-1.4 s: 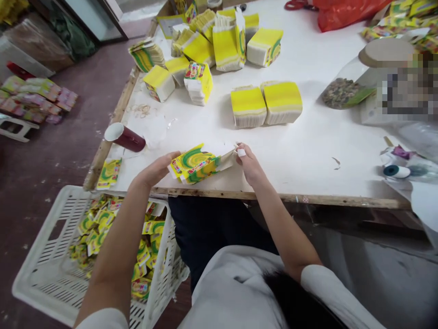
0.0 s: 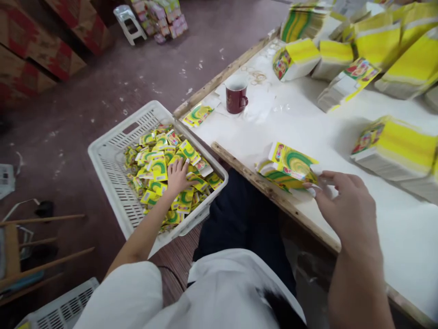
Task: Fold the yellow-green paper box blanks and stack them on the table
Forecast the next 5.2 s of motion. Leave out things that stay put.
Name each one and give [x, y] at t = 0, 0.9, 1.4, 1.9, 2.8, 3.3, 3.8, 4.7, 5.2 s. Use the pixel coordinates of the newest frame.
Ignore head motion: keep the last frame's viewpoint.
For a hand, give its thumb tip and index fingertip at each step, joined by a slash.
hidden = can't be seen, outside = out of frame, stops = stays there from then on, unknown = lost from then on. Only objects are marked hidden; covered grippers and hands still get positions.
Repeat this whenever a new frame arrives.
yellow-green paper box: hidden [322, 155] [238, 198] [237, 194] [247, 206] [265, 218] [262, 219] [181, 172] [168, 169]
left hand: [197, 179]/[187, 162] [190, 200]/[187, 194] [214, 186]/[239, 176] [225, 189]/[237, 179] [224, 189]/[233, 179] [260, 234]/[257, 202] unknown
right hand: [313, 185]/[317, 175] [320, 179]/[352, 178] [257, 213]/[256, 212] [246, 219]/[250, 217] [268, 213]/[260, 213] [272, 221]/[278, 200] [265, 226]/[257, 205] [299, 196]/[311, 181] [311, 177]/[322, 174]

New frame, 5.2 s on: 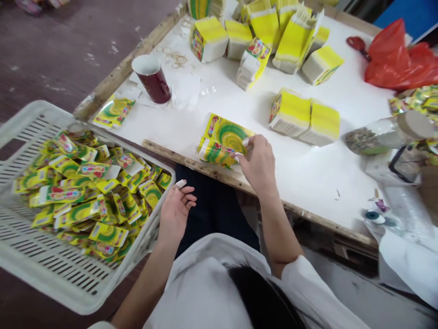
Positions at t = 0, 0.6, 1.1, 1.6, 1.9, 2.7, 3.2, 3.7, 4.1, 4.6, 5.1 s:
yellow-green paper box: [229, 134] [178, 199] [189, 203] [177, 199] [195, 195] [217, 205] [209, 200] [205, 197] [80, 203] stops
yellow-green paper box: hidden hidden hidden hidden hidden hidden hidden hidden [225, 137] [183, 197] [196, 197]
left hand: [180, 190]/[185, 183] [161, 199]/[182, 182] [182, 208]/[192, 183] [163, 198]/[187, 189] [192, 194]/[190, 191] [220, 218]/[214, 195] [208, 210]/[204, 189] [211, 210]/[201, 187] [105, 208]/[148, 189] [177, 205]/[188, 183] [195, 200]/[192, 196]
right hand: [240, 152]/[246, 147] [197, 214]/[202, 209] [207, 207]/[212, 209] [187, 228]/[200, 211] [207, 201]/[210, 200] [211, 199]/[205, 184] [213, 204]/[201, 187] [210, 207]/[206, 186] [243, 154]/[245, 147] [212, 201]/[215, 190] [207, 209]/[208, 201]

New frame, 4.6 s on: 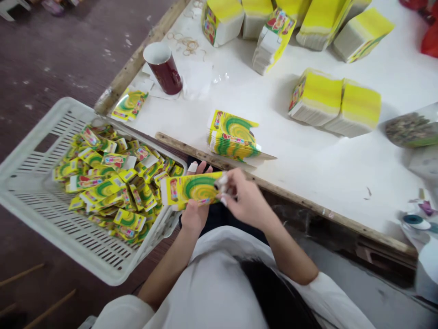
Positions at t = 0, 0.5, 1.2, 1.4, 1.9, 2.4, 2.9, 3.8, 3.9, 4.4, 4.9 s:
yellow-green paper box: [194, 189] [207, 190] [224, 197] [227, 199] [217, 198] [208, 191] [133, 177] stops
yellow-green paper box: hidden hidden hidden hidden hidden hidden [237, 125] [207, 191] [206, 192] [224, 198] [213, 202]
left hand: [188, 198]/[198, 176] [205, 193]/[202, 189] [227, 212]/[217, 184] [225, 212]/[223, 193] [220, 209]/[214, 188] [211, 204]/[197, 182] [200, 188]/[200, 185] [209, 194]/[203, 189] [202, 193]/[200, 187] [231, 215]/[221, 186] [226, 209]/[220, 188]
right hand: [223, 195]/[225, 183] [217, 203]/[218, 194] [227, 195]/[232, 169] [224, 196]/[215, 176] [225, 203]/[216, 184] [221, 203]/[227, 176] [248, 141]/[255, 137] [221, 200]/[216, 193] [228, 197]/[218, 194] [229, 196]/[247, 168] [220, 207]/[207, 188]

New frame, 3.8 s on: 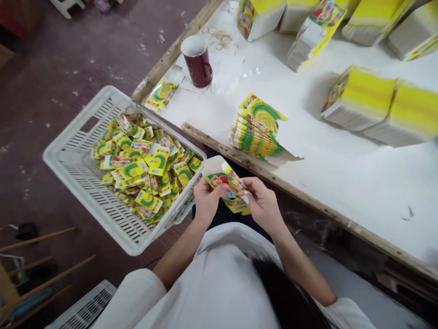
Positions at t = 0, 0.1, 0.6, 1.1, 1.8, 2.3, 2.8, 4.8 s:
yellow-green paper box: [226, 183] [226, 183] [245, 191] [233, 194] [236, 187] [217, 182] [193, 176] [193, 176]
yellow-green paper box: hidden hidden hidden hidden hidden [264, 109] [262, 110] [238, 192]
left hand: [229, 185]/[223, 179] [223, 183]/[221, 178] [247, 209]/[240, 180] [243, 203]/[240, 181] [239, 201]/[230, 177] [220, 182]/[220, 174] [234, 186]/[232, 178] unknown
right hand: [240, 192]/[236, 185] [247, 191]/[238, 187] [250, 189]/[272, 163] [238, 199]/[228, 179] [242, 197]/[242, 174] [271, 129]/[276, 126] [269, 127]/[278, 121] [244, 192]/[231, 178]

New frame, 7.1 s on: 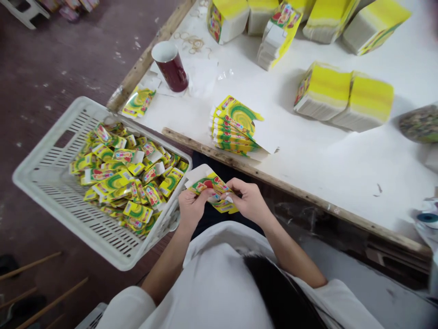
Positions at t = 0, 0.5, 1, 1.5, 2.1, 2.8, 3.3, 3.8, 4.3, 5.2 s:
yellow-green paper box: [211, 187] [221, 191] [222, 188] [216, 196] [219, 189] [171, 185] [137, 212] stops
yellow-green paper box: hidden hidden hidden hidden hidden hidden [244, 113] [199, 185] [193, 189] [222, 188]
left hand: [213, 186]/[210, 187] [228, 207]/[219, 181] [229, 200]/[215, 184] [225, 204]/[223, 188] [224, 199]/[216, 182] [177, 192]/[178, 174] [181, 174]/[195, 174] [191, 180]/[204, 171] [176, 187]/[196, 180] [231, 201]/[216, 180]
right hand: [226, 193]/[224, 194] [225, 196]/[225, 171] [228, 189]/[221, 172] [223, 200]/[209, 184] [230, 193]/[219, 187] [235, 185]/[233, 166] [250, 138]/[253, 129] [219, 198]/[221, 199] [213, 207]/[211, 195] [227, 191]/[235, 162]

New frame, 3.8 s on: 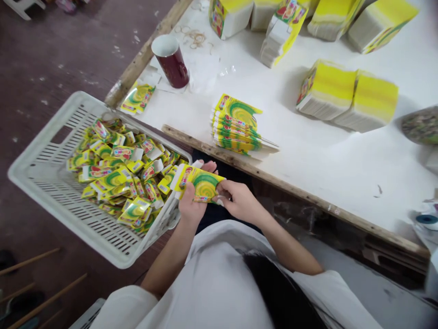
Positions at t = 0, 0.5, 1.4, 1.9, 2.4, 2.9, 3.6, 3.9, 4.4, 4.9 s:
yellow-green paper box: [198, 184] [193, 187] [222, 187] [236, 199] [222, 189] [224, 188] [223, 187] [221, 185] [124, 161] [124, 161]
left hand: [192, 179]/[205, 169] [176, 186]/[196, 178] [231, 200]/[217, 179] [239, 212]/[231, 188] [231, 204]/[223, 182] [229, 201]/[223, 179] [224, 200]/[218, 177] [220, 197]/[210, 177] [213, 185]/[210, 181] [223, 178]/[223, 176]
right hand: [219, 197]/[222, 198] [213, 206]/[211, 194] [228, 190]/[236, 161] [228, 195]/[215, 178] [224, 199]/[216, 172] [221, 195]/[216, 169] [233, 195]/[225, 187] [226, 195]/[230, 166] [254, 128]/[257, 126] [257, 132]/[253, 128]

